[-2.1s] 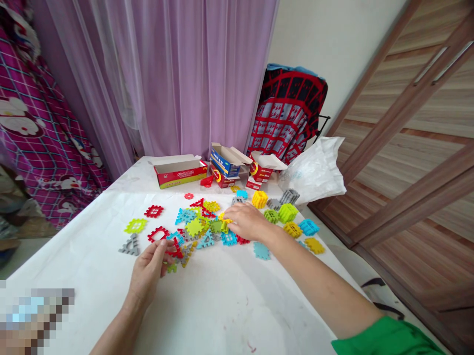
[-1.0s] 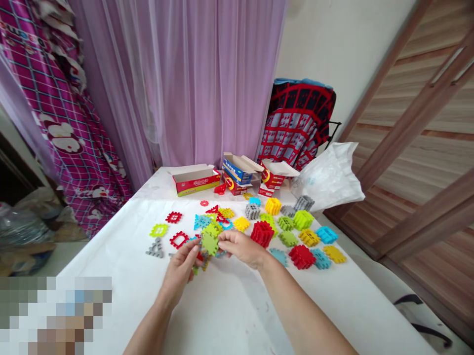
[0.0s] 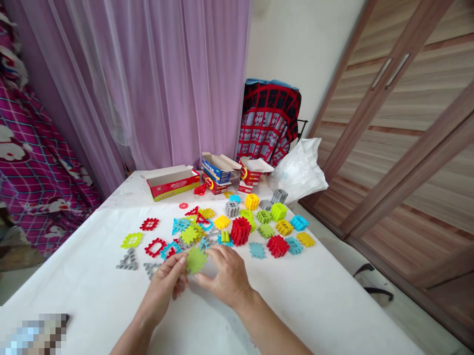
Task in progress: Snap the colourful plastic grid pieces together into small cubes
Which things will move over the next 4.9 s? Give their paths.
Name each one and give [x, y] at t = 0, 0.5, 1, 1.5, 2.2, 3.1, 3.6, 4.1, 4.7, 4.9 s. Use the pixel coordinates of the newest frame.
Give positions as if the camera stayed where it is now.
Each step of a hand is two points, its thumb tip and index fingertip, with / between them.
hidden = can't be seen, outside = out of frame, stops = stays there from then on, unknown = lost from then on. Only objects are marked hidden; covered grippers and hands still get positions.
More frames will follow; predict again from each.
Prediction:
lime green round gear piece: [196, 260] [285, 228] [266, 226] stops
left hand: [186, 256]/[190, 257] [182, 254]/[186, 254] [185, 257]/[188, 257] [188, 257]/[189, 257] [189, 257]/[190, 259] [190, 258]/[190, 259] [189, 257]/[189, 258] [190, 258]/[190, 259] [190, 248]/[187, 252] [188, 242]/[181, 230]
right hand: [197, 274]/[203, 254] [284, 225]/[286, 224] [268, 226]/[275, 228] [277, 224]/[277, 227] [279, 228]/[265, 225] [277, 228]/[265, 227] [276, 215]/[265, 211] [238, 267]/[226, 266] stops

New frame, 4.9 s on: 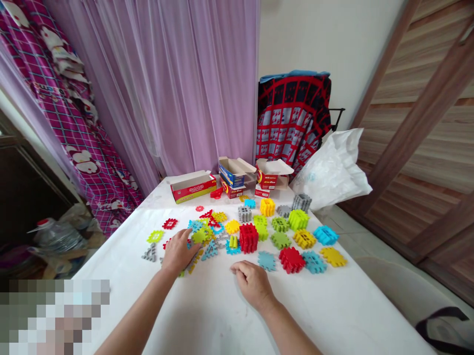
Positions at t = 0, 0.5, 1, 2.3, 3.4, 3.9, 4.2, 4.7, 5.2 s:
lime green solid square piece: [200, 236] [206, 237] [231, 264] [268, 223] [260, 226] stops
left hand: [197, 243]/[193, 231] [205, 247]/[201, 233] [226, 273]/[224, 254] [226, 260]/[223, 254] stops
right hand: [240, 272]/[229, 272] [237, 269]/[228, 264] [239, 264]/[237, 256] [271, 233]/[269, 218] [260, 237]/[259, 222] [262, 236]/[257, 225] [264, 236]/[258, 224] [264, 236]/[257, 222] [274, 225]/[266, 225]

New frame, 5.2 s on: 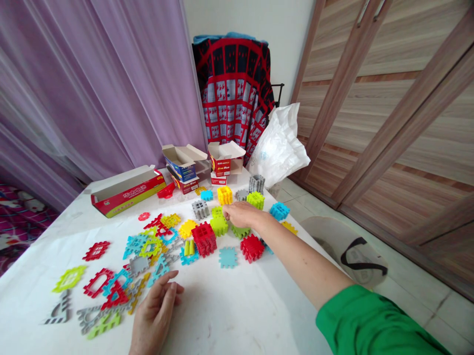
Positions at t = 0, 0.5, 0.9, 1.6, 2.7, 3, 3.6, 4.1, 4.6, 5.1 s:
lime green square frame piece: [151, 248] [151, 248] [151, 248] [151, 248] [168, 272] [185, 279] [187, 281] [189, 281] [184, 287] [200, 284]
left hand: [176, 285]/[176, 274] [176, 284]/[176, 274] [174, 283]/[177, 274] [166, 280]/[174, 270] [161, 267]/[164, 272] [177, 280]/[176, 286] [175, 288]/[176, 292] [175, 289]/[177, 289] [172, 286]/[175, 286] [167, 290]/[180, 289]
right hand: [232, 218]/[225, 218] [231, 218]/[224, 219] [235, 210]/[228, 210] [204, 287]/[192, 293] [202, 286]/[190, 284] [198, 284]/[191, 268] [199, 282]/[195, 267] [198, 277]/[200, 270] [192, 295]/[186, 274] [203, 298]/[191, 274]

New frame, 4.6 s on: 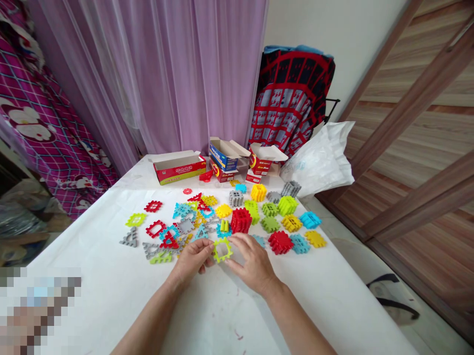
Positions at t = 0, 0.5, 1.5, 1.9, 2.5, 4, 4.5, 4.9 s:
lime green square frame piece: [222, 250] [238, 252] [288, 198] stops
left hand: [218, 244]/[214, 248] [217, 245]/[218, 251] [211, 240]/[214, 246] [213, 240]/[215, 245] [214, 240]/[216, 245] [216, 241]/[217, 245] [215, 242]/[216, 245] [204, 240]/[206, 243]
right hand: [230, 258]/[227, 240] [240, 262]/[233, 241] [292, 207]/[283, 194] [292, 208]/[283, 195] [293, 212]/[281, 200] [287, 205]/[288, 193] [281, 207]/[276, 209] [230, 250]/[224, 253]

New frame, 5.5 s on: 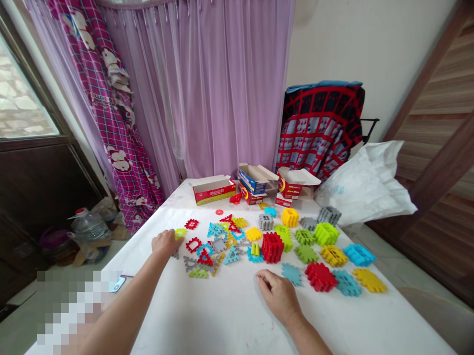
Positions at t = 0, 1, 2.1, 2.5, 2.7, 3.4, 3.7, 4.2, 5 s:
lime green square frame piece: [179, 233] [258, 261] [267, 288] [302, 266] [335, 231] [329, 225] stops
left hand: [184, 237]/[179, 238] [258, 270]/[254, 276] [268, 278]/[260, 282] [265, 277]/[262, 276] [266, 280]/[263, 279] stops
right hand: [261, 278]/[256, 281] [262, 270]/[261, 274] [273, 304]/[268, 282] [310, 280]/[301, 256] [341, 246]/[333, 225] [339, 235]/[322, 218] [340, 236]/[322, 217] [329, 235]/[321, 214] [323, 232]/[324, 214]

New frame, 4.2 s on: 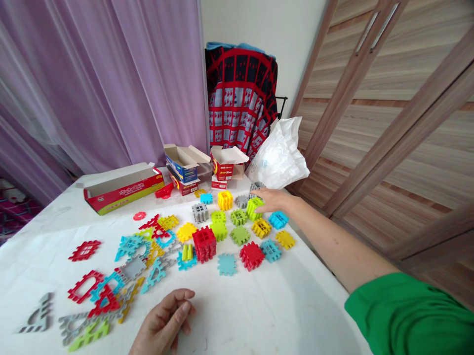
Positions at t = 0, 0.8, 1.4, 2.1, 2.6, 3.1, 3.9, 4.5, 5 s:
light blue triangular grid piece: [128, 247] [128, 247] [128, 247] [128, 247] [128, 247] [128, 247] [108, 253] [90, 259] [92, 257]
left hand: [190, 303]/[194, 296] [191, 303]/[195, 296] [193, 303]/[196, 295] [192, 305]/[196, 296] [191, 305]/[195, 296] [154, 285]/[161, 279] [127, 252]/[121, 244] [154, 248]/[154, 252] [166, 230]/[163, 223]
right hand: [257, 212]/[250, 193] [253, 211]/[252, 192] [263, 194]/[259, 187] [258, 198]/[257, 187] [254, 202]/[255, 187] [203, 285]/[187, 285] [194, 294]/[179, 299] stops

